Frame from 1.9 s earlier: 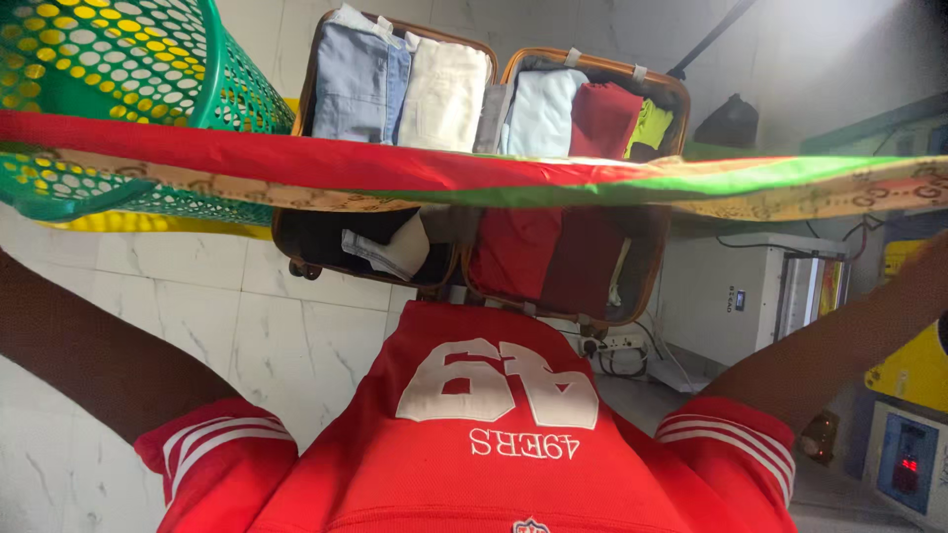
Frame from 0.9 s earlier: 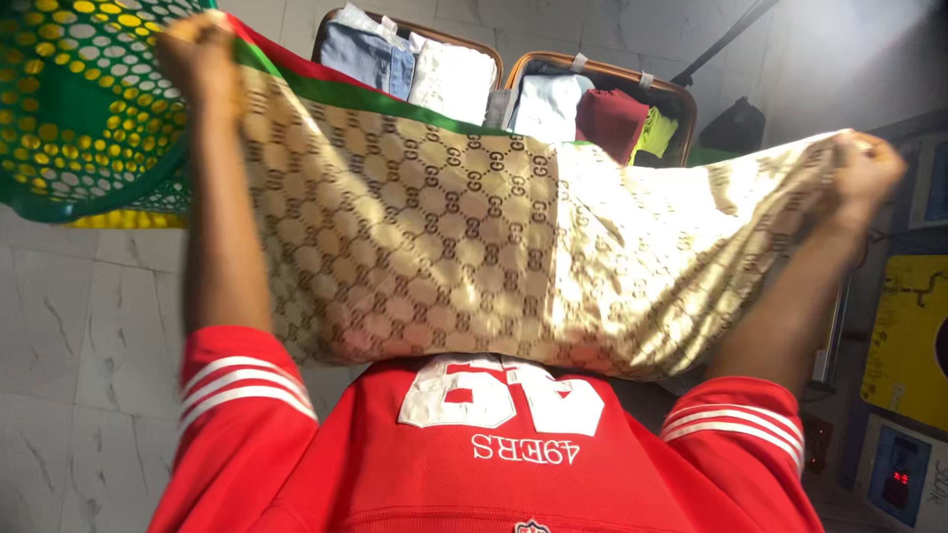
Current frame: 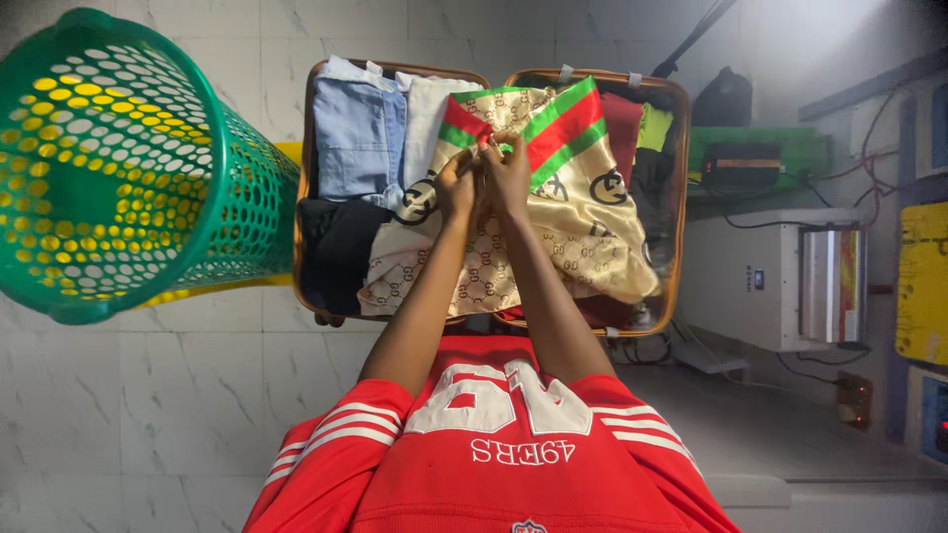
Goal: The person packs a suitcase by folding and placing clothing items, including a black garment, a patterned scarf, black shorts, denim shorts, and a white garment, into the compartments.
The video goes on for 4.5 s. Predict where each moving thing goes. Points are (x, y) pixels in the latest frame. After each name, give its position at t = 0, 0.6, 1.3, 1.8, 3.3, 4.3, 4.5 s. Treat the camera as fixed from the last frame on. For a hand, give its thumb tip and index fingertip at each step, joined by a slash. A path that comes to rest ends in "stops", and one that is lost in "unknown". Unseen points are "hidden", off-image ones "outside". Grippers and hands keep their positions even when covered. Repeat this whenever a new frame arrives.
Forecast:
gold patterned scarf with red and green stripes: (533, 215) (550, 211) (467, 223) (421, 203) (501, 182) (490, 230) (490, 232)
left hand: (473, 158)/(470, 145) (454, 160)/(457, 158) (357, 124)/(360, 124) (258, 65)/(263, 61) (399, 83)/(399, 80) (441, 237)/(419, 202) (437, 256)/(418, 220)
right hand: (482, 141)/(495, 136) (489, 161)/(489, 147) (476, 172)/(493, 153) (539, 226)/(556, 207) (647, 189)/(650, 177) (574, 251)/(610, 250) (579, 256)/(594, 262)

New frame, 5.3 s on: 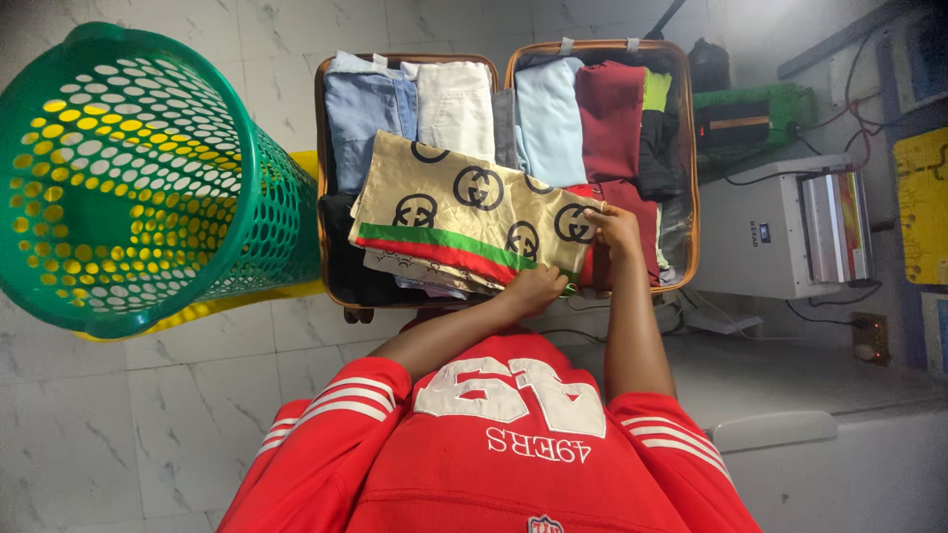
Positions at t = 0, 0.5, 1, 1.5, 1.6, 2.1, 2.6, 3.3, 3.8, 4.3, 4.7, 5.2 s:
gold patterned scarf with red and green stripes: (474, 215) (442, 201) (417, 210) (423, 191) (426, 187) (423, 195) (399, 216) (388, 215) (380, 160) (502, 166) (552, 170) (625, 190)
left hand: (552, 289)/(559, 280) (468, 250)/(461, 239) (372, 240)/(364, 237) (422, 206)/(390, 174) (404, 176)/(376, 146) (410, 160)/(395, 140) (351, 206)/(365, 202) (413, 247)/(398, 189) (421, 211)/(415, 192) (470, 183)/(485, 179) (507, 170)/(538, 165) (554, 209)/(565, 209)
right hand: (589, 210)/(596, 207) (527, 150)/(524, 137) (397, 133)/(401, 124) (477, 159)/(501, 145) (477, 160)/(495, 145) (466, 183)/(464, 167) (462, 268)/(447, 253) (433, 198)/(439, 195) (393, 143)/(400, 137) (521, 151)/(524, 142) (568, 183)/(580, 170) (639, 198)/(641, 187)

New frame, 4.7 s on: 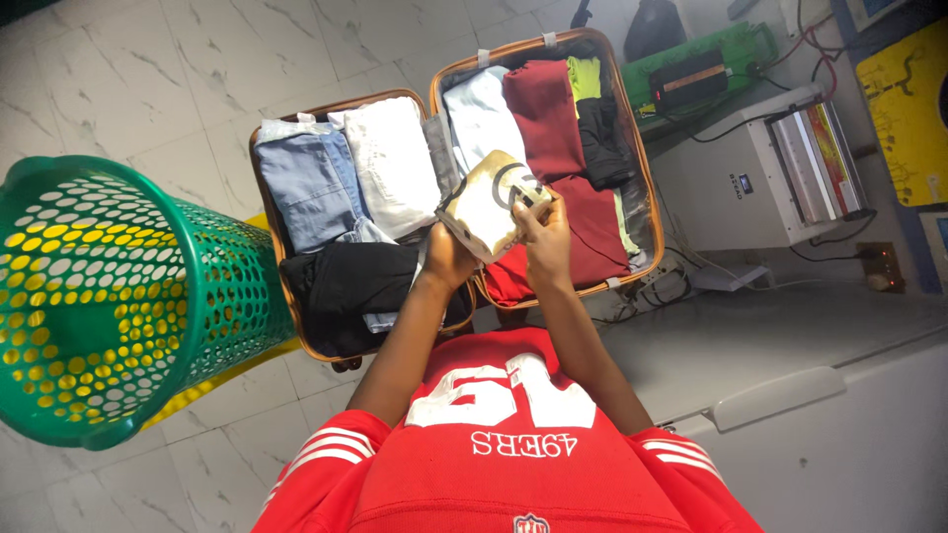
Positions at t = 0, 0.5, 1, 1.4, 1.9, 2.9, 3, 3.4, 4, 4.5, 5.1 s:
gold patterned scarf with red and green stripes: (490, 204) (572, 204) (614, 122) (569, 98) (598, 91) (623, 71) stops
small folded black garment: (367, 278) (367, 278) (367, 278) (367, 278) (367, 278) (399, 268) (400, 275) (398, 270) (430, 223) (478, 185) (498, 88)
left hand: (457, 204)/(487, 191) (518, 225)/(530, 222) (533, 244)/(528, 239) (540, 245)/(533, 239) (527, 236)/(518, 223) (392, 291)/(388, 297) (398, 293)/(393, 298) (388, 282)/(384, 284) (393, 209)/(437, 200) (454, 167)/(474, 181) (457, 202)/(462, 201)
right hand: (518, 206)/(528, 188) (599, 197)/(598, 185) (626, 108)/(623, 92) (572, 81)/(574, 74) (558, 93)/(567, 71) (399, 276)/(415, 238) (402, 280)/(420, 242) (408, 284)/(414, 254) (440, 212)/(454, 189) (490, 181)/(489, 164) (508, 94)/(506, 80)

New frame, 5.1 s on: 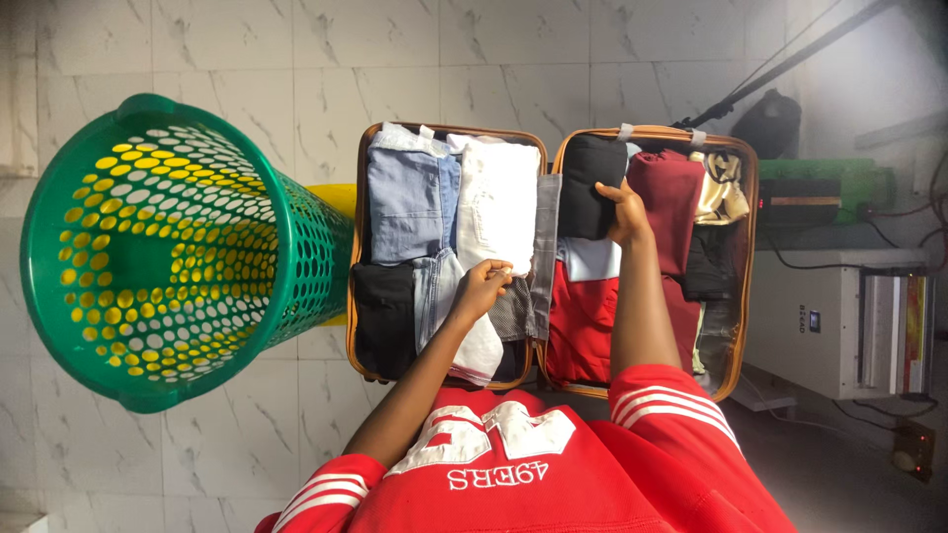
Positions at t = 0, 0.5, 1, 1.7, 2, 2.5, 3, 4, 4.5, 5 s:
small folded black garment: (591, 185) (581, 181) (567, 256) stops
black shorts: (384, 314) (384, 314) (384, 314) (396, 314) (395, 327) (394, 334) (407, 348) (474, 388) (476, 422) (476, 522)
left hand: (504, 270)/(509, 267) (480, 272)/(481, 267) (390, 284)/(371, 270) (418, 304)/(393, 286) (420, 294)/(396, 295) (414, 311)/(401, 306) (410, 306)/(417, 299) (469, 287)/(500, 300) (475, 324)/(511, 322) (484, 375)/(506, 356)
right hand: (598, 186)/(601, 164) (564, 180)/(576, 150) (493, 240)/(504, 221) (413, 312)/(438, 305) (422, 316)/(444, 297) (424, 315)/(438, 290) (450, 306)/(447, 291) (481, 372)/(505, 338) (515, 353)/(521, 339) (531, 394)/(557, 359)

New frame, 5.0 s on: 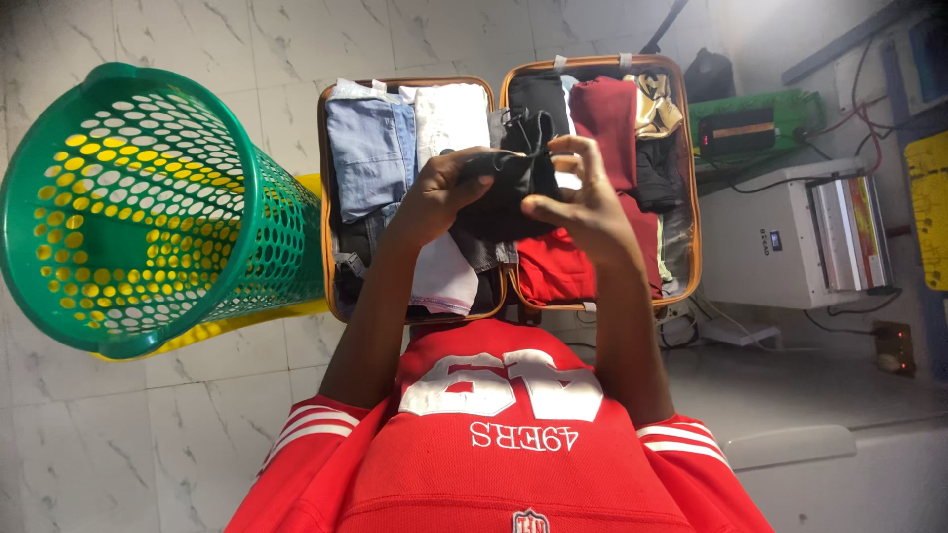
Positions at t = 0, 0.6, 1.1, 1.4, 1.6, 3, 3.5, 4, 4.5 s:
black shorts: (507, 185) (568, 79) (534, 168) (535, 165) (533, 165) (521, 184) (507, 188) (515, 183) (483, 177)
left hand: (489, 182)/(506, 167) (430, 16)/(405, 16) (452, 259)/(460, 244) (480, 270)/(482, 240) (464, 255)/(472, 232) (589, 308)/(564, 267) (561, 283)/(559, 267) (558, 272)/(559, 264) (451, 259)/(448, 254)
right hand: (534, 198)/(551, 157) (741, 74)/(738, 49) (581, 287)/(579, 268) (556, 281)/(568, 250) (570, 278)/(575, 247) (600, 154)/(652, 143) (614, 144)/(621, 149) (620, 114)/(628, 106) (457, 92)/(475, 76)

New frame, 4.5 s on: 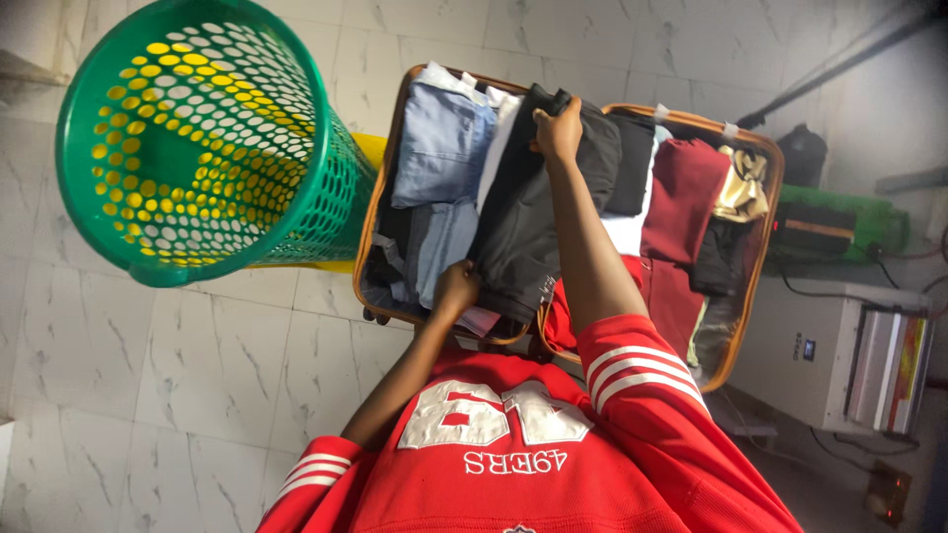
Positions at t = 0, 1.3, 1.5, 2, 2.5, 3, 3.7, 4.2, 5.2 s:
black shorts: (533, 207) (543, 223) (533, 227) (519, 239) (517, 241) (518, 239) (523, 241) (514, 263) (508, 267)
left hand: (474, 274)/(473, 266) (487, 287)/(476, 264) (471, 287)/(468, 274) (441, 300)/(467, 288) (451, 306)/(461, 296) (461, 258)/(455, 259) (469, 313)/(479, 276) (462, 306)/(468, 297) (476, 233)/(464, 242)
right hand: (537, 111)/(561, 100) (493, 335)/(502, 297) (502, 333)/(500, 308) (491, 340)/(488, 311) (497, 338)/(505, 316) (512, 297)/(541, 274) (516, 320)/(499, 284) (533, 332)/(526, 313) (549, 282)/(559, 270)

